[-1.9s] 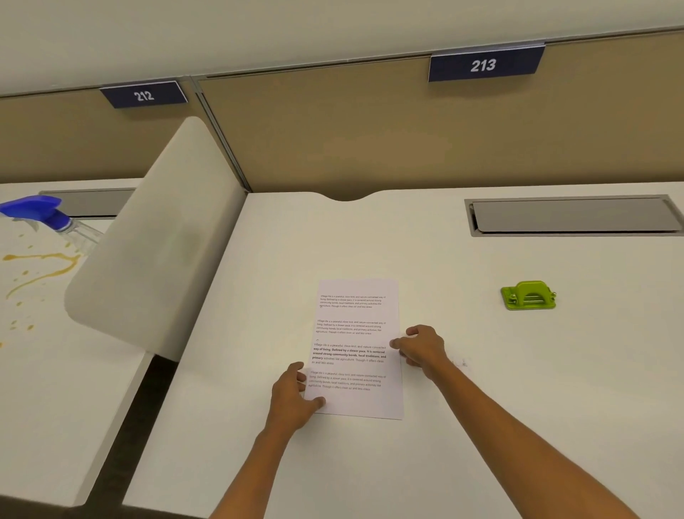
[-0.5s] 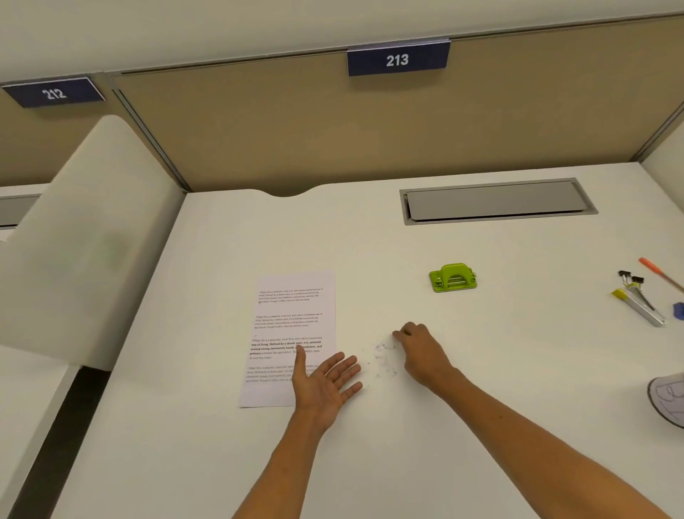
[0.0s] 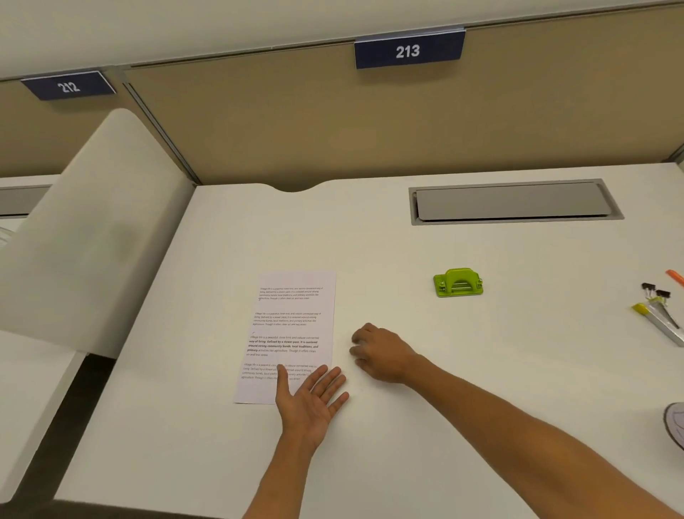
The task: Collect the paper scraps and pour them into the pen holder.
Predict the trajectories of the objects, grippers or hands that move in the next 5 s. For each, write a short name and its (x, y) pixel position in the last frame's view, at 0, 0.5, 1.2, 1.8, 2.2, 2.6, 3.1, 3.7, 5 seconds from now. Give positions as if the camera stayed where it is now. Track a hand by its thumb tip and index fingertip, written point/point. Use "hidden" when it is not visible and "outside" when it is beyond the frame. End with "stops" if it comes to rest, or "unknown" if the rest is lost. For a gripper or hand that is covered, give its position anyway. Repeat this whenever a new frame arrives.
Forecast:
small white paper scraps: hidden hidden hidden hidden hidden (365, 390) (349, 389) (305, 388) (337, 401)
left hand: (288, 363)/(330, 370) (281, 368)/(321, 371) (289, 365)/(336, 369) (291, 360)/(344, 359) (309, 348)/(375, 350) (327, 338)/(404, 339) (310, 339)/(383, 342) (265, 347)/(336, 334) (299, 359)/(366, 349)
right hand: (359, 354)/(358, 349) (362, 413)/(352, 383) (395, 354)/(385, 319) (424, 402)/(414, 400) (394, 376)/(389, 374) (379, 378)/(359, 369) (360, 378)/(350, 370) (396, 347)/(379, 337) (428, 429)/(418, 418)

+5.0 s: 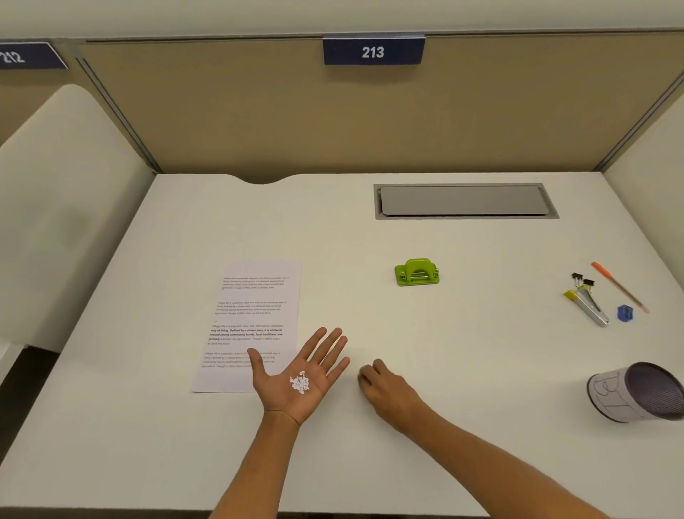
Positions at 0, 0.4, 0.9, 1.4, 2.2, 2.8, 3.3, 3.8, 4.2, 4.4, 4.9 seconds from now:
small white paper scraps: (300, 382) (316, 379) (340, 366) (333, 363) (302, 382) (309, 385) (319, 372) (336, 362) (312, 359) (309, 366) (301, 372)
left hand: (263, 340)/(330, 332) (280, 337)/(345, 331) (302, 324)/(367, 325) (295, 315)/(365, 315) (260, 345)/(327, 331) (267, 346)/(334, 334) (279, 332)/(348, 324) (295, 314)/(374, 315) (270, 316)/(346, 312) (267, 325)/(342, 320) (260, 329)/(333, 322)
right hand: (388, 407)/(378, 398) (393, 374)/(382, 374) (365, 342)/(341, 342) (369, 319)/(362, 310) (407, 359)/(388, 349) (394, 399)/(394, 401) (386, 349)/(382, 358) (358, 346)/(348, 344) (418, 355)/(415, 352) (406, 388)/(402, 383) (394, 380)/(387, 382)

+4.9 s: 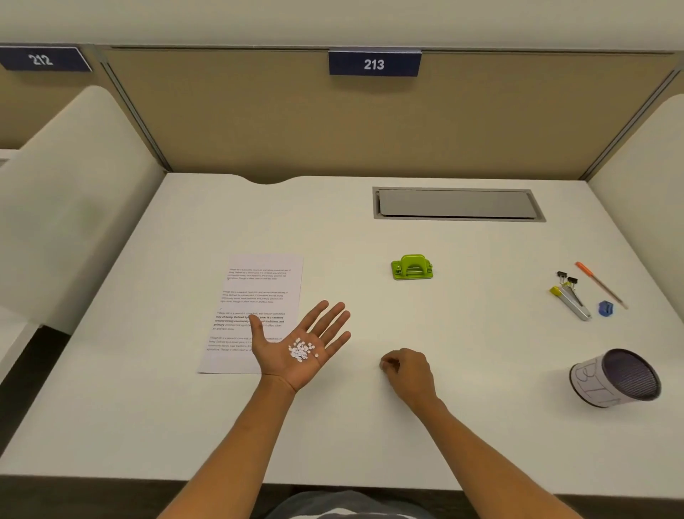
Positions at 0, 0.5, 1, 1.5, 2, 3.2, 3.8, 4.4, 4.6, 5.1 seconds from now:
small white paper scraps: (301, 350) (302, 353) (303, 361) (319, 359) (368, 364) (626, 354) (682, 392) hidden hidden hidden
left hand: (265, 307)/(332, 305) (266, 309)/(334, 310) (272, 314)/(340, 321) (293, 308)/(359, 324) (348, 306)/(417, 336) (617, 291)/(659, 327) outside (656, 298)/(652, 313) (660, 294)/(657, 317) (676, 301)/(641, 305)
right hand: (387, 364)/(382, 366) (375, 364)/(377, 376) (401, 404)/(390, 390) (384, 341)/(382, 359) (391, 349)/(378, 351) outside outside (682, 383)/(678, 348) (670, 383)/(680, 341) (646, 405)/(683, 355)

